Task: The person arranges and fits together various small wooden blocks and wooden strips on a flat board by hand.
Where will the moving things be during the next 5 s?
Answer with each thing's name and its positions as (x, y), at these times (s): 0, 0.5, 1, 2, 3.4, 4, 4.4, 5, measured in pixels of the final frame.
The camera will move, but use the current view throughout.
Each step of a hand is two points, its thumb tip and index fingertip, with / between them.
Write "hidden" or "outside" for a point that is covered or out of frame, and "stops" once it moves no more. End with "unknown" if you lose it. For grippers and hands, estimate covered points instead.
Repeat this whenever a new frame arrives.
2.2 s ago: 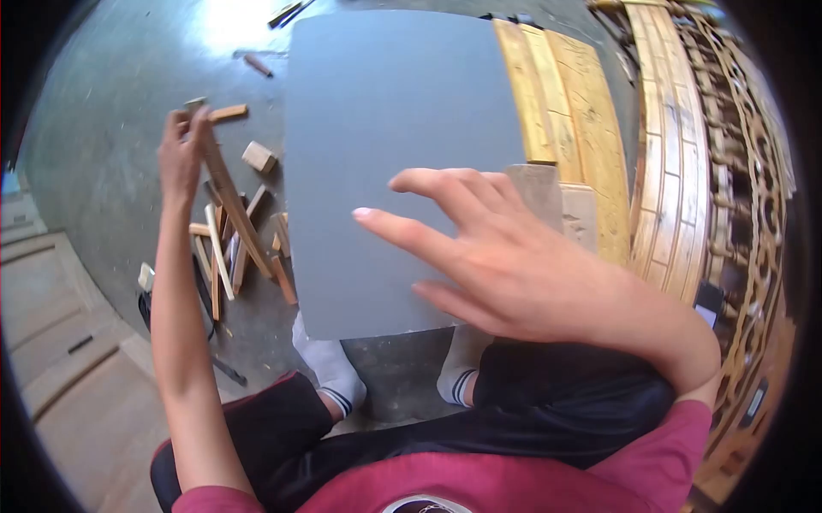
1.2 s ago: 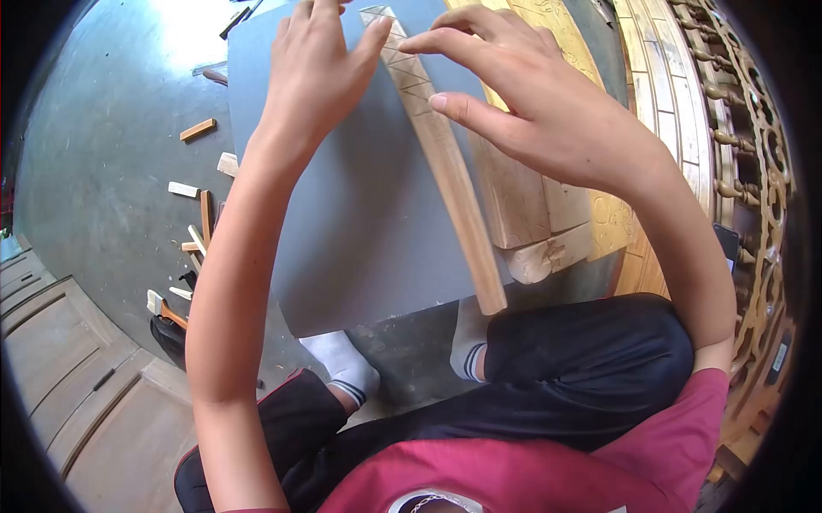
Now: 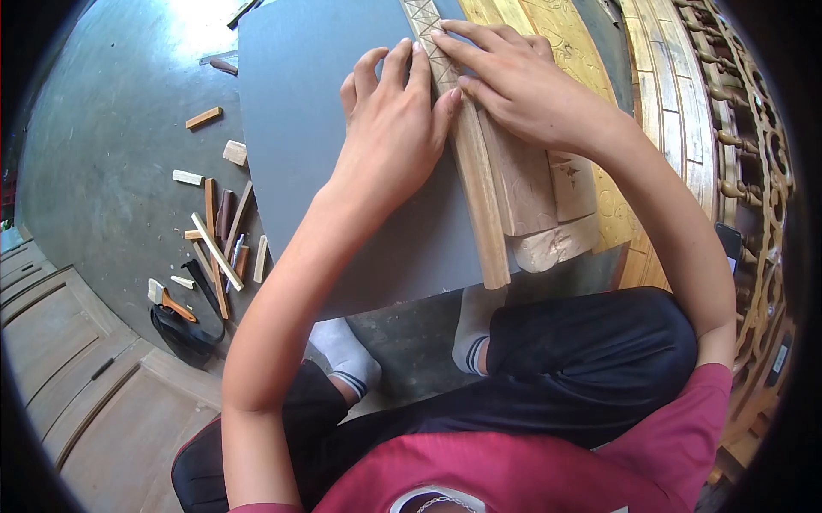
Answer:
short flat pale wooden block: (187, 177) (187, 177) (187, 177) (304, 21) (352, 114) stops
long orange wooden strip: (212, 237) (212, 237) (212, 237) hidden (173, 96) (469, 7) (465, 17) (392, 87)
left hand: (452, 95)/(417, 50) (272, 44)/(249, 35) (197, 192)/(181, 193) (287, 0)/outside unknown
right hand: (467, 76)/(443, 35) (457, 71)/(431, 30) (427, 85)/(403, 42) (337, 55)/outside outside outside (447, 11)/outside (379, 85)/(371, 2)

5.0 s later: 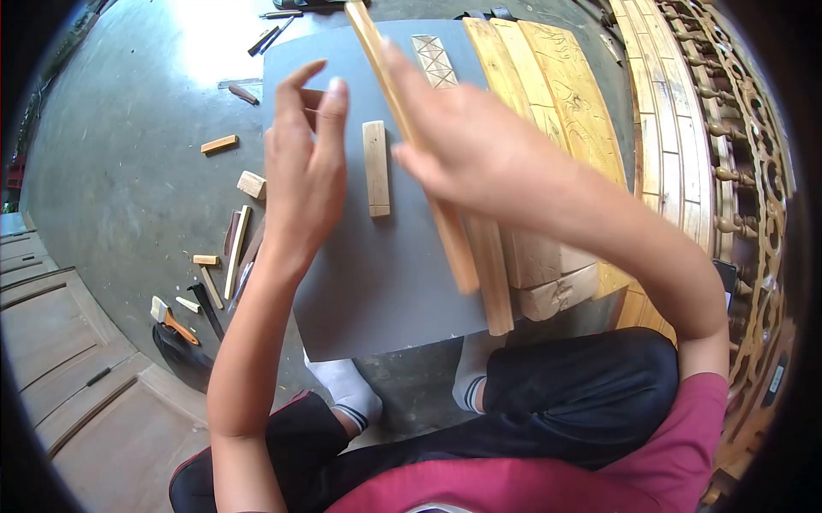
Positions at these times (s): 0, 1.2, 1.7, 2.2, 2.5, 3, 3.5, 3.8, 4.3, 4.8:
short flat pale wooden block: (376, 168) (376, 168) (449, 54) (483, 120) (482, 132) stops
long orange wooden strip: (417, 147) (455, 203) stops
dark brown wooden strip: (253, 244) (253, 244) (253, 244) (253, 244) (253, 244) (253, 244) (259, 236) (246, 235) (334, 140) (496, 70)
left hand: (339, 86)/(330, 74) (393, 208)/(372, 75) (330, 114)/(309, 62) (442, 197)/(425, 132) (443, 196)/(426, 133) (296, 105)/(282, 81) (266, 234)/(258, 219) (253, 219)/(249, 208) (230, 55)/(261, 25) (411, 136)/(398, 102)
right hand: (405, 144)/(400, 58) (443, 116)/(441, 78) (473, 71)/(477, 35) (495, 101)/(485, 80) (495, 92)/(477, 83) (499, 67)/(476, 51) (364, 176)/(339, 152) (364, 165)/(338, 145) (313, 162)/(328, 74) (486, 64)/(494, 25)

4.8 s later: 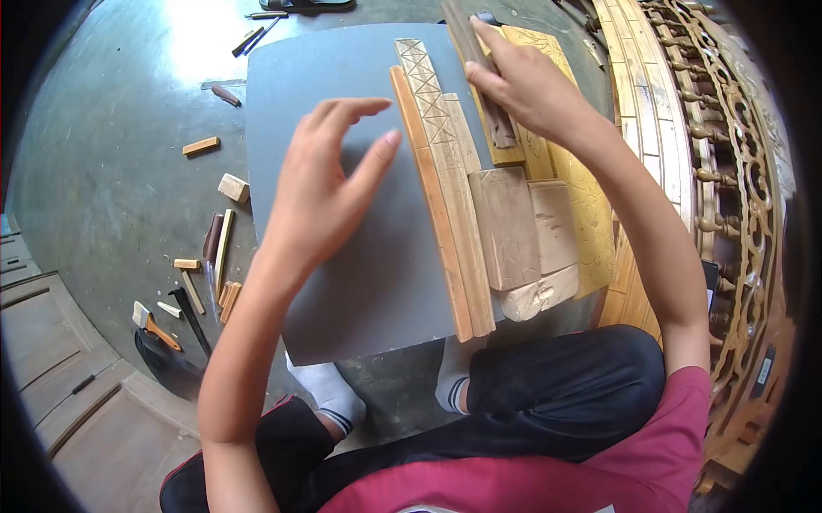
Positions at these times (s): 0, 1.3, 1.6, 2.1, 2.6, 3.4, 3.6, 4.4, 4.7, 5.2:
dark brown wooden strip: (479, 74) hidden hidden hidden hidden (480, 124) stops
short narrow pale wooden block: (248, 294) (248, 294) (248, 294) (245, 301) (234, 177) (343, 199) (350, 224) (332, 209) (310, 195) (455, 42)
thin whitish wooden strip: (224, 251) (224, 251) (224, 251) (224, 251) (224, 251) (224, 251) (224, 251) (224, 251) (228, 241) (187, 132)
left hand: (394, 139)/(381, 105) (195, 151)/(201, 151) (256, 223)/(252, 223) (255, 299)/(244, 297) (188, 168)/(202, 172) (318, 107)/(321, 116) (334, 116)/(330, 125) (218, 290)/(206, 288) (228, 272)/(219, 271) (185, 150)/(184, 170)
right hand: (470, 68)/(479, 29) (341, 125)/(308, 88) (285, 174)/(243, 148) (278, 203)/(235, 187) (264, 176)/(257, 124) (358, 210)/(335, 167) (380, 213)/(367, 195) (360, 235)/(322, 189) (372, 228)/(327, 181) (454, 55)/(462, 31)

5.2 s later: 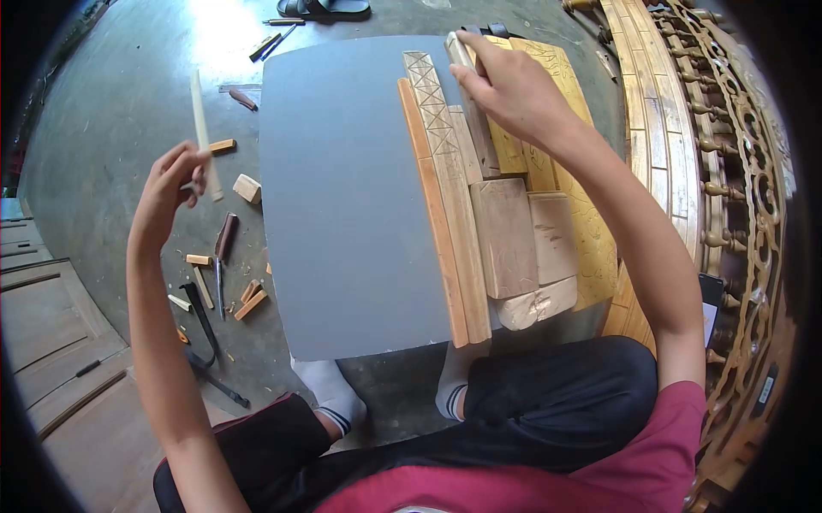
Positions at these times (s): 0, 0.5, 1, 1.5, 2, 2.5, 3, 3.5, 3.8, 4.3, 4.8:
short narrow pale wooden block: (460, 55) (444, 72) (446, 75) (445, 77) hidden hidden hidden hidden hidden hidden hidden
thin whitish wooden strip: (204, 135) (381, 104) (397, 103) (385, 103) (416, 247) (429, 249) (430, 258) stops
small yellow-orange wooden block: (198, 259) (198, 259) (198, 259) (198, 259) (198, 259) (198, 259) (198, 259) (195, 230) (194, 210) (322, 154) (413, 59)
left hand: (202, 152)/(200, 171) (380, 112)/(394, 128) (401, 111)/(407, 132) (391, 119)/(388, 136) (422, 290)/(387, 288) (430, 311)/(405, 305) (205, 167)/(201, 169) (205, 257)/(179, 259) (196, 220)/(193, 218) (294, 183)/(297, 155) (274, 296)/(257, 287)
right hand: (457, 69)/(466, 45) (454, 72)/(454, 57) (460, 71)/(446, 47) (457, 68)/(448, 40) (433, 89)/(432, 56) (435, 96)/(429, 65) (354, 130)/(315, 105) (309, 227)/(260, 212) (319, 194)/(275, 174) (354, 170)/(343, 138) (419, 66)/(417, 39)

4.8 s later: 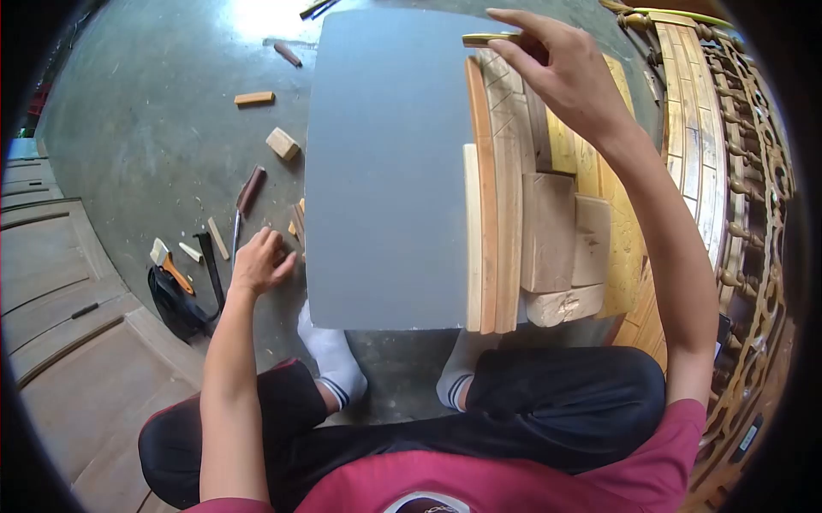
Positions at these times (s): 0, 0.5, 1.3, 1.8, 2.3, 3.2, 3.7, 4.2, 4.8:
small yellow-orange wooden block: (491, 40) (465, 115) stops
short orange wooden block: (269, 264) (273, 265) (408, 60) (457, 54) (459, 54) (461, 55) (457, 59) (458, 54) (459, 48)
tiny orange wooden block: hidden hidden (393, 47) (442, 50) (442, 50) (461, 43) (472, 40) (470, 40) hidden
left hand: (293, 257)/(277, 245) (268, 281)/(267, 258) (413, 53)/(378, 42) (452, 42)/(430, 43) (448, 43)/(425, 35) (474, 70)/(450, 15) (478, 102)/(449, 42) (478, 106)/(453, 43) (232, 131)/(235, 127)
right hand: (498, 48)/(498, 22) (457, 104)/(461, 76) (500, 45)/(485, 28) (474, 46)/(473, 29) (481, 39)/(479, 18) (474, 18)/(483, 5) (473, 22)/(484, 16) (487, 30)/(476, 25) (433, 32)/(413, 19)

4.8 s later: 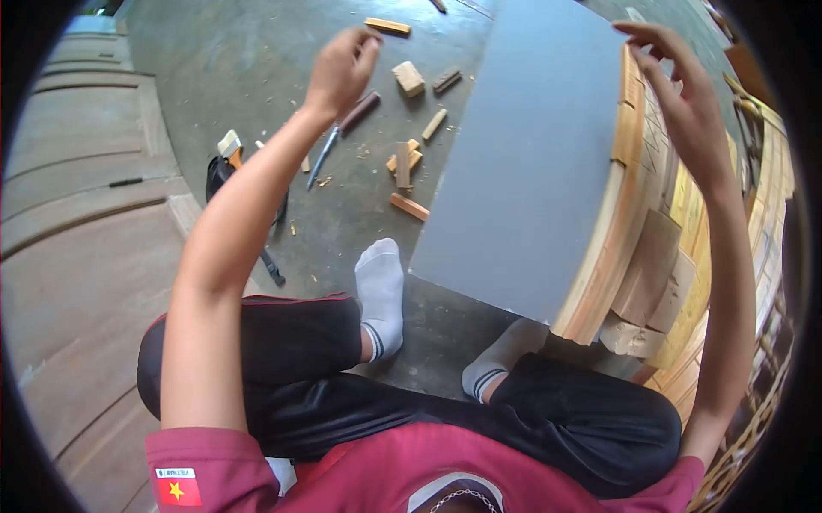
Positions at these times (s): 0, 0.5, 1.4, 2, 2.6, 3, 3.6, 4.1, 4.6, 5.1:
short dark brown wooden block: (403, 164) (402, 168) (534, 77) (545, 60) (551, 26) (633, 10) (649, 53) (653, 58) (662, 61) (662, 61)
small yellow wooden block: (410, 147) (410, 145) (543, 72) (622, 41) (576, 95) (576, 95) (576, 95) (576, 95) (576, 95) (583, 47)
small yellow wooden block: (414, 159) (413, 157) (561, 76) (622, 56) (569, 121) (569, 121) (569, 121) (569, 121) (569, 121) (576, 120)
left hand: (376, 43)/(377, 41) (418, 173)/(394, 147) (571, 68)/(547, 65) (603, 31)/(591, 38) outside outside (630, 28)/(618, 23) (639, 36)/(622, 31) (622, 55)/(602, 38) (610, 47)/(584, 23)
right hand: (638, 53)/(619, 30) (541, 114)/(524, 93) (611, 71)/(585, 50) (671, 51)/(641, 32) (593, 103)/(596, 67) (659, 33)/(659, 31) (682, 70)/(667, 60) (681, 76)/(667, 66) (680, 72)/(668, 51) (595, 151)/(602, 122)

